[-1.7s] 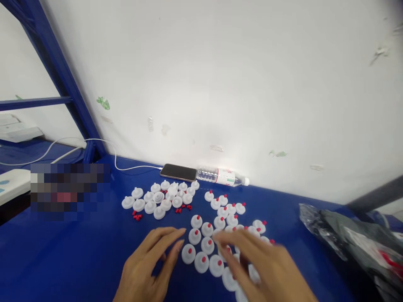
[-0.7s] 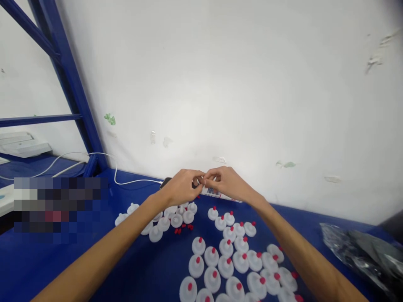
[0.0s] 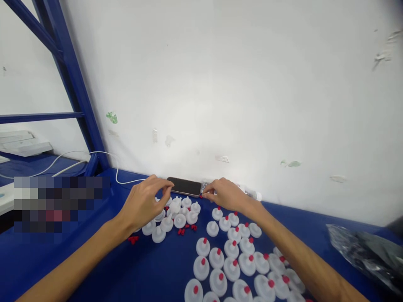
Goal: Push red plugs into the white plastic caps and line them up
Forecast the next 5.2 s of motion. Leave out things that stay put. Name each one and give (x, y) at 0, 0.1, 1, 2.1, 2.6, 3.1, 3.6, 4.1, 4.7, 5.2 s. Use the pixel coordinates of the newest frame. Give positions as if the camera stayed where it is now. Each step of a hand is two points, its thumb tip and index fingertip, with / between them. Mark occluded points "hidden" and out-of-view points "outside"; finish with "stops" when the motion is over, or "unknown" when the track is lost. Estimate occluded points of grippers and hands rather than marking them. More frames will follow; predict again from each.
white plastic cap: hidden hidden hidden (179, 200) (180, 203) (184, 206) (190, 211) (193, 218) (214, 229) (214, 229)
small red plug: hidden hidden hidden hidden hidden (197, 189) (195, 204) (199, 211) (216, 221) (216, 222)
left hand: (171, 185)/(175, 185) (167, 186)/(172, 186) (171, 193)/(177, 192) (183, 200)/(183, 190) (185, 203)/(185, 193) (188, 206)/(190, 191) (192, 212)/(195, 189) (199, 227)/(201, 196) (190, 215)/(199, 212) (189, 219)/(202, 218)
right hand: (202, 195)/(206, 195) (201, 197)/(205, 196) (208, 211)/(208, 208) (202, 205)/(201, 200) (203, 209)/(203, 206) (204, 193)/(198, 192) (195, 206)/(192, 206) (201, 215)/(196, 217) (219, 231)/(215, 228) (209, 213)/(211, 211)

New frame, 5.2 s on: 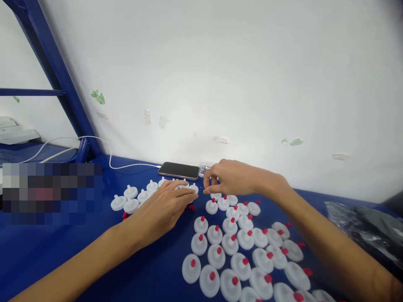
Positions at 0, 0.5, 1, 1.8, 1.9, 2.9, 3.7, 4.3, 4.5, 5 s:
white plastic cap: hidden (177, 198) (180, 184) (180, 183) (181, 185) (190, 191) (212, 217) (216, 222) stops
small red plug: hidden hidden (199, 215) (202, 188) (201, 182) (196, 184) (209, 203) (218, 216) stops
left hand: (185, 200)/(199, 199) (191, 190)/(196, 188) (184, 169)/(183, 175) (191, 185)/(187, 168) (193, 189)/(189, 173) (201, 199)/(195, 171) (197, 213)/(201, 215) (190, 214)/(199, 220) (190, 214)/(200, 218) (193, 217)/(199, 222)
right hand: (206, 193)/(208, 192) (206, 205)/(203, 203) (201, 217)/(199, 219) (204, 192)/(203, 190) (203, 189)/(200, 184) (193, 191)/(192, 190) (207, 222)/(214, 223) (202, 196)/(207, 207) (200, 181)/(200, 177) (201, 185)/(204, 181)

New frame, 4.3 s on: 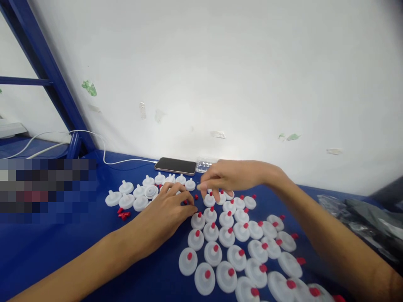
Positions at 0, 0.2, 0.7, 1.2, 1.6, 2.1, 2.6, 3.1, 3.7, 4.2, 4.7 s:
white plastic cap: (190, 185) (190, 185) (190, 185) (190, 185) (190, 185) (190, 185) (190, 185) (196, 180) (198, 181) (204, 186) (200, 191)
left hand: (187, 209)/(196, 215) (187, 210)/(197, 214) (190, 212)/(196, 217) (187, 207)/(199, 215) (188, 211)/(207, 218) (199, 212)/(200, 218) (196, 209)/(195, 213) (186, 186)/(193, 184) (190, 181)/(193, 181) (196, 185)/(195, 185) (193, 190)/(199, 191)
right hand: (199, 192)/(204, 202) (197, 177)/(197, 173) (198, 180)/(201, 177) (244, 175)/(246, 180) (250, 223)/(249, 229) (224, 178)/(221, 179) (194, 183)/(191, 179) (197, 176)/(202, 179) (190, 182)/(194, 179) (191, 170)/(197, 174) (192, 168)/(195, 177)

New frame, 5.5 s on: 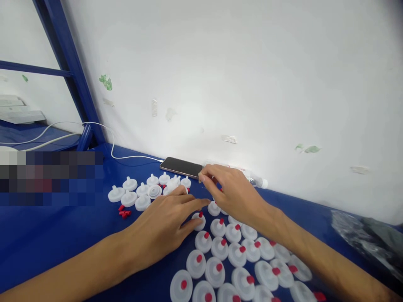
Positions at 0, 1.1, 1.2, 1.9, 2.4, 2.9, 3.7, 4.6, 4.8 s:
white plastic cap: hidden (175, 192) (176, 191) (177, 196) (177, 195) (186, 198) (204, 198) stops
white plastic cap: hidden hidden hidden hidden hidden hidden hidden (197, 192) (204, 184)
left hand: (197, 212)/(209, 206) (193, 186)/(180, 194) (196, 187)/(185, 194) (204, 196)/(193, 200) (203, 190)/(195, 194) (191, 176)/(197, 187) (182, 187)/(186, 189) (193, 188)/(196, 189) (191, 191)/(196, 183)
right hand: (203, 175)/(203, 184) (202, 195)/(201, 199) (200, 197)/(197, 200) (192, 197)/(188, 198) (192, 197)/(189, 198) (195, 194)/(192, 197) (206, 193)/(199, 195) (192, 203)/(189, 188) (198, 191)/(197, 183)

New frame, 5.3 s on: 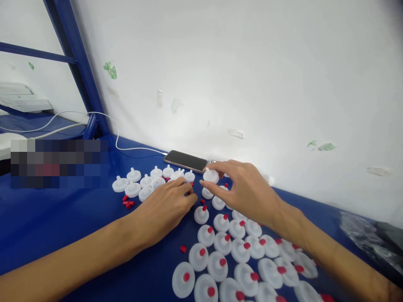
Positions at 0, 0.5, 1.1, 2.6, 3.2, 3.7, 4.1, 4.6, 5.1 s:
white plastic cap: (211, 176) (209, 183) (206, 189) (189, 198) stops
white plastic cap: hidden hidden hidden (176, 176) (177, 174) (192, 179) (195, 182) (198, 181) (201, 198)
small red plug: hidden (201, 175) (201, 182) (191, 190) stops
small red plug: hidden hidden hidden hidden (202, 184) (205, 175) (207, 175) (209, 174) (204, 191)
left hand: (188, 199)/(192, 205) (201, 177)/(206, 176) (199, 183)/(207, 182) (184, 175)/(185, 168) (182, 176)/(187, 163) (195, 186)/(203, 167) (200, 188)/(204, 169) (205, 187)/(203, 168) (180, 166)/(188, 161)
right hand: (204, 181)/(205, 170) (202, 189)/(200, 180) (197, 196)/(195, 176) (208, 192)/(205, 203) (206, 185)/(202, 186) (203, 178)/(204, 177) (203, 178)/(204, 175) (202, 180)/(207, 175) (204, 191)/(203, 194)

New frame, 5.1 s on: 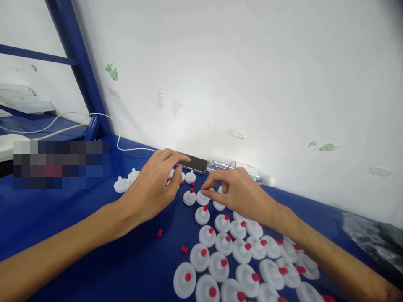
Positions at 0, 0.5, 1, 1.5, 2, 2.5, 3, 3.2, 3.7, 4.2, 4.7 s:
white plastic cap: hidden hidden (184, 175) (205, 178) (206, 177) (206, 179) (203, 182) (198, 187) (188, 217) stops
small red plug: (160, 233) (160, 233) (160, 233) (160, 233) (179, 201) (195, 173) (200, 175) (196, 185) (188, 205) (191, 207) (191, 207)
left hand: (182, 167)/(189, 161) (181, 173)/(187, 173) (184, 170)/(187, 173) (193, 187)/(185, 196) (173, 220)/(177, 229) (193, 174)/(197, 175) (201, 175)/(203, 176) (197, 177)/(200, 179) (190, 208)/(195, 214) (183, 179)/(184, 184) (175, 177)/(169, 183)
right hand: (206, 191)/(204, 194) (205, 200)/(204, 202) (202, 183)/(201, 182) (201, 184)/(204, 178) (200, 183)/(205, 177) (202, 186)/(206, 177) (196, 192)/(200, 180) (199, 182)/(204, 180) (213, 171)/(210, 178) (205, 185)/(203, 187) (208, 238)/(200, 251)

